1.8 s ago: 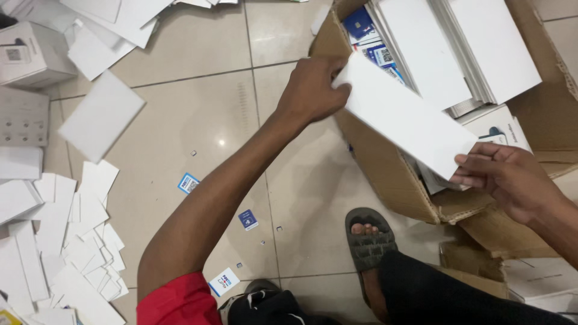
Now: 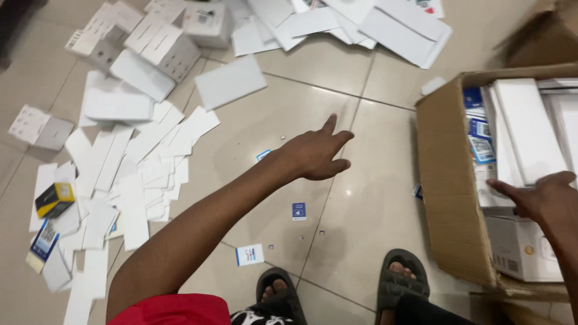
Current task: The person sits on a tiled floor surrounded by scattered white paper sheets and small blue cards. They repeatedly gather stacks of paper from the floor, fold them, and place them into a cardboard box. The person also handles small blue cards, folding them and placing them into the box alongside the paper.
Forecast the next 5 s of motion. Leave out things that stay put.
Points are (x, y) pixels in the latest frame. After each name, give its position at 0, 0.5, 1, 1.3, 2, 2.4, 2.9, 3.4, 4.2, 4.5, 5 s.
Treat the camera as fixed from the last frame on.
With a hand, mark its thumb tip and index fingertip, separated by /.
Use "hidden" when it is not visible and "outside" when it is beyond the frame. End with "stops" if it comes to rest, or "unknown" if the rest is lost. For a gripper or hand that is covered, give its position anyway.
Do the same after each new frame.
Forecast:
stack of long white paper sheets: (137, 206) (137, 206) (137, 206) (170, 190) (181, 196) (195, 193) (243, 194) (255, 197) (267, 202) (265, 201) (274, 213)
left hand: (344, 166)/(349, 134) (191, 252)/(174, 239) (139, 255)/(104, 262) (175, 217)/(152, 209) (169, 215)/(142, 214) (176, 219)/(161, 211) (235, 228)/(217, 213) (240, 230)/(217, 217) (242, 221)/(223, 210) (237, 226)/(217, 210) (235, 224)/(212, 213)

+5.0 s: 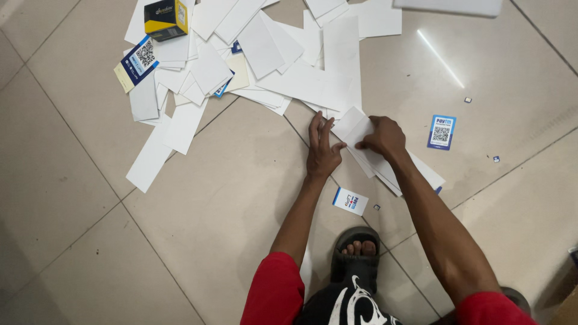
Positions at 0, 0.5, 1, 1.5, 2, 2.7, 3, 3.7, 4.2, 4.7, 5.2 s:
stack of long white paper sheets: (381, 152) (414, 105) (338, 83) (352, 87) (370, 127) (386, 145) (405, 133) (427, 122) (423, 126) outside outside
left hand: (347, 144)/(334, 118) (335, 139)/(318, 115) (338, 125)/(310, 103) (339, 137)/(334, 113) (337, 132)/(285, 116) (343, 146)/(309, 120) (372, 144)/(345, 118) (375, 127)/(375, 117) (366, 121)/(364, 108) outside outside
right hand: (359, 148)/(368, 126) (400, 114)/(418, 90) (331, 83)/(352, 62) (342, 95)/(359, 84) (386, 122)/(375, 111) (375, 145)/(366, 131) (383, 136)/(386, 123) (472, 127)/(486, 116) (496, 142)/(498, 132) outside outside

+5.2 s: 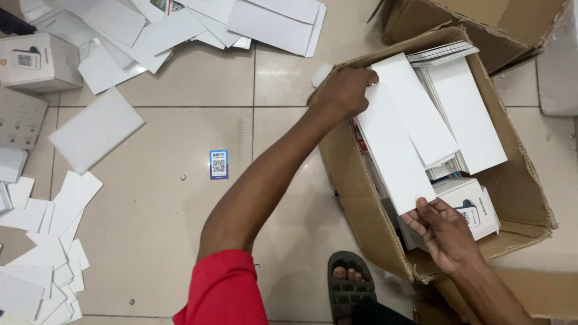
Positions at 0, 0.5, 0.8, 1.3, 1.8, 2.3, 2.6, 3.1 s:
stack of long white paper sheets: (395, 144) (388, 142) (388, 131) (386, 120) hidden hidden hidden hidden
left hand: (354, 96)/(372, 86) (356, 97)/(356, 100) (356, 114)/(352, 108) (370, 119)/(362, 101) (146, 261)/(137, 243) outside outside (40, 324)/(11, 320)
right hand: (420, 201)/(421, 206) (403, 192)/(404, 196) (399, 176)/(398, 181) (396, 169)/(396, 180) (379, 173)/(389, 172) (274, 242)/(264, 225) (123, 300)/(86, 279) (37, 296)/(13, 252)

